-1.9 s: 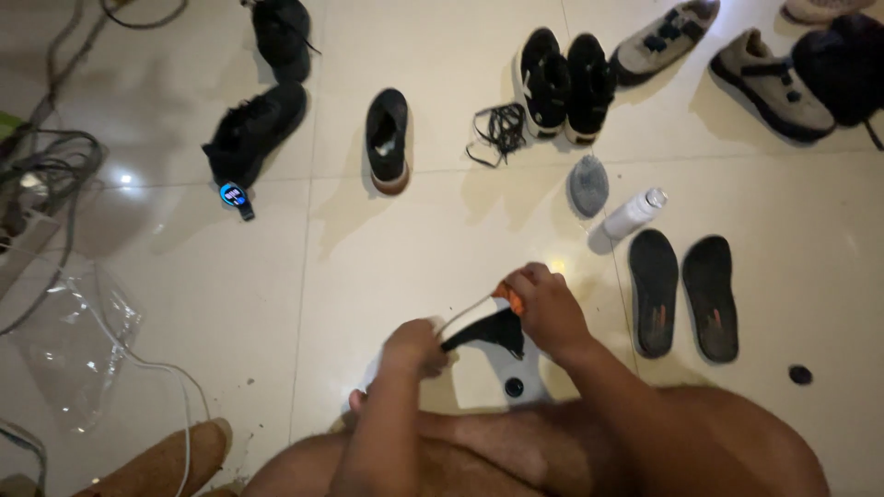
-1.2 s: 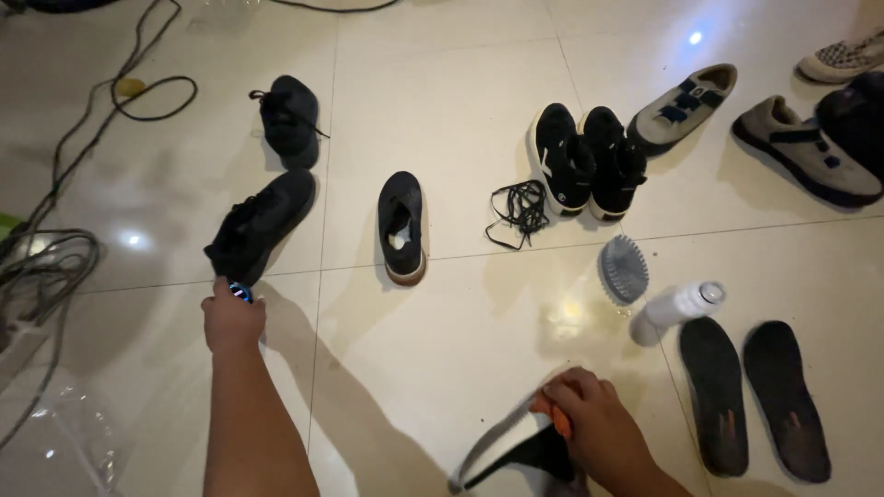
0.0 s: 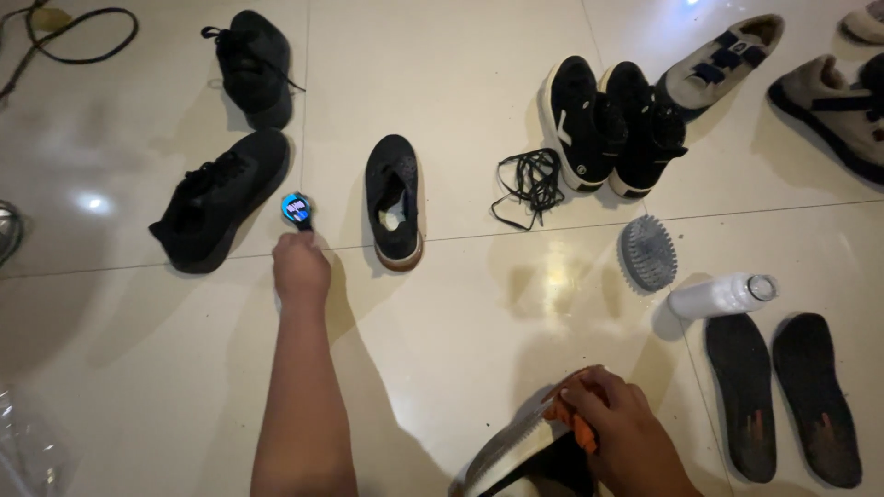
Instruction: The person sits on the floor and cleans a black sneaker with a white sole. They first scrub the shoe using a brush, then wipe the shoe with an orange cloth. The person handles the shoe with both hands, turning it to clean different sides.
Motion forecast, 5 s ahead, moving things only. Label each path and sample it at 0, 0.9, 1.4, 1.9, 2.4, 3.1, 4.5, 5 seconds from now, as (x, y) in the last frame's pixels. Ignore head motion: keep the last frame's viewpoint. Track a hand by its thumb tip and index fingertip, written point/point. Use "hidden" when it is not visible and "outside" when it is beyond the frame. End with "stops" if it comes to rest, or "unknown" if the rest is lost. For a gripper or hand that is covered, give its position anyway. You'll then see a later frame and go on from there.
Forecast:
black sneaker with white sole: (530, 450) (548, 454) (544, 465) (560, 441) (562, 456) (561, 483) (587, 470) (612, 443)
orange cloth: (573, 418) (602, 412) (592, 449) (628, 393) (623, 397) (631, 420) outside outside
smartwatch with blue screen: (296, 208) (263, 245) stops
left hand: (311, 249)/(314, 239) outside/(463, 474) (485, 478)/(481, 466) (491, 491)/(481, 475) outside/(485, 491) outside/(459, 450) outside/(538, 443) outside
right hand: (568, 428)/(557, 398) (603, 422)/(586, 398) (606, 464)/(584, 441) (632, 411)/(619, 386) (626, 431)/(627, 384) (607, 425)/(608, 411) outside outside/(599, 459)

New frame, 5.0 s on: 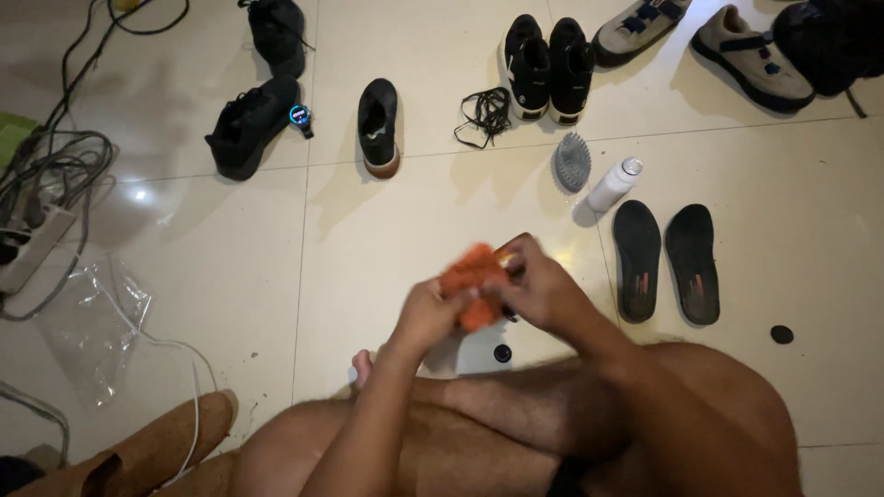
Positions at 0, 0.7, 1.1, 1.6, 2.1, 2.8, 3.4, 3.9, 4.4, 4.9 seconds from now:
black sneaker with white sole: (514, 254) (511, 271) (485, 290) (491, 289) (496, 271) (481, 279) (520, 250) (483, 288) (489, 296) (487, 266)
orange cloth: (474, 284) (451, 283) (516, 242) (543, 249) (491, 299) (516, 310) (513, 289) (516, 242) (536, 245) (479, 289)
left hand: (473, 301)/(469, 298) (443, 314)/(439, 315) (440, 317)/(435, 317) (454, 320)/(429, 297) (479, 325)/(449, 245) (508, 351)/(487, 251) (492, 295)/(484, 250) (443, 313)/(440, 310) (445, 322)/(440, 318) (472, 309)/(440, 241)
right hand: (485, 288)/(502, 258) (463, 297)/(444, 280) (528, 266)/(519, 245) (537, 268)/(548, 246) (506, 306)/(493, 316) (556, 318)/(517, 307) (523, 280)/(516, 263) (529, 262)/(516, 230) (533, 267)/(511, 252) (478, 297)/(466, 278)

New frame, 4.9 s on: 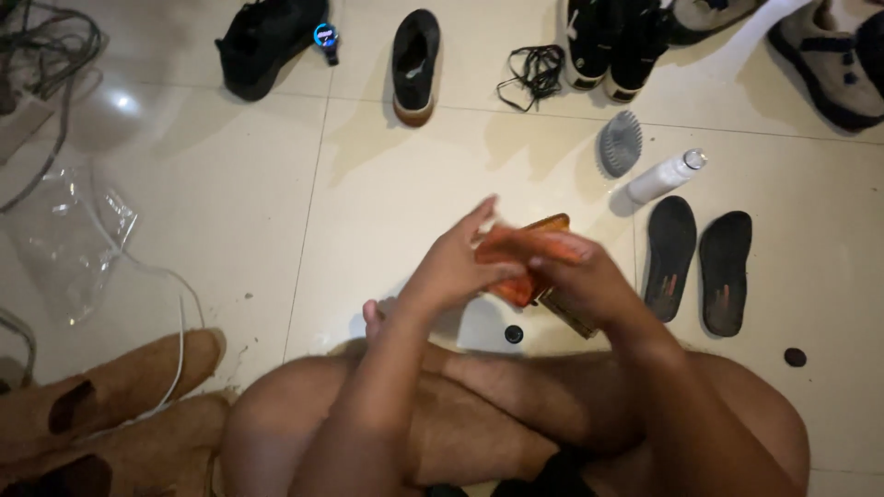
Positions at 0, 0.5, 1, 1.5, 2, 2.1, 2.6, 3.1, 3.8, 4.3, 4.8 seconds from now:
black sneaker with white sole: (541, 235) (518, 263) (514, 244) (493, 204) (486, 202) (485, 201) (522, 258) (522, 260) (528, 263) (523, 262) (520, 264)
orange cloth: (525, 258) (580, 218) (595, 223) (603, 217) (600, 218) (600, 218) (580, 204) (591, 223) (601, 244) (598, 239) (586, 221)
left hand: (519, 279)/(490, 200) (459, 285)/(442, 253) (460, 258)/(445, 264) (434, 226)/(443, 256) (425, 230)/(432, 254) (426, 232)/(433, 258) (467, 266)/(464, 248) (459, 268)/(459, 261) (445, 270)/(450, 270) stops
right hand: (523, 267)/(509, 244) (580, 226)/(577, 203) (595, 232)/(586, 223) (623, 225)/(618, 203) (618, 226)/(608, 207) (618, 227)/(609, 208) (601, 219)/(571, 193) (568, 239)/(568, 224) (600, 253)/(601, 240) (598, 246)/(602, 240) (573, 238)/(571, 235)

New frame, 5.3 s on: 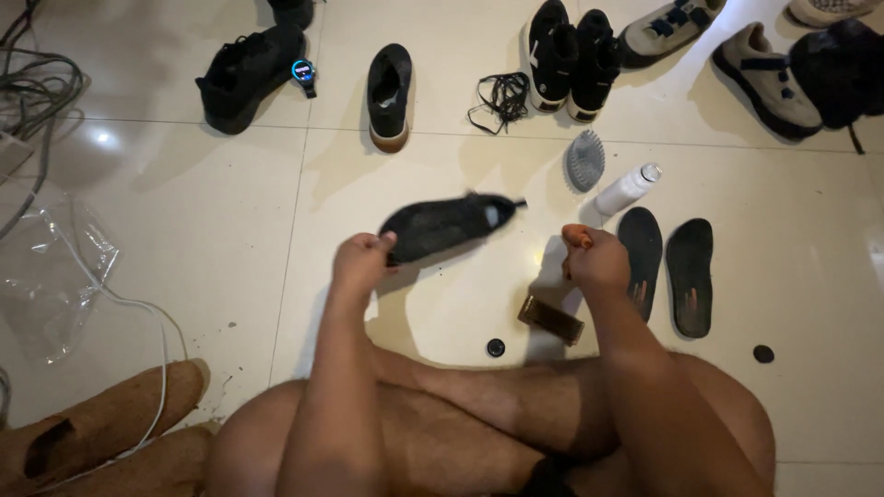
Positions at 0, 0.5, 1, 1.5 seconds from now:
black sneaker with white sole: (446, 228) (389, 164) (387, 166) (402, 160)
orange cloth: (575, 239) (467, 255) (561, 206) (416, 239)
left hand: (388, 237)/(385, 250) (307, 203)/(314, 222) (303, 204)/(311, 224) (314, 196)/(323, 213)
right hand: (579, 250)/(569, 252) (471, 268)/(473, 248) (557, 219)/(559, 199) (417, 305)/(425, 238)

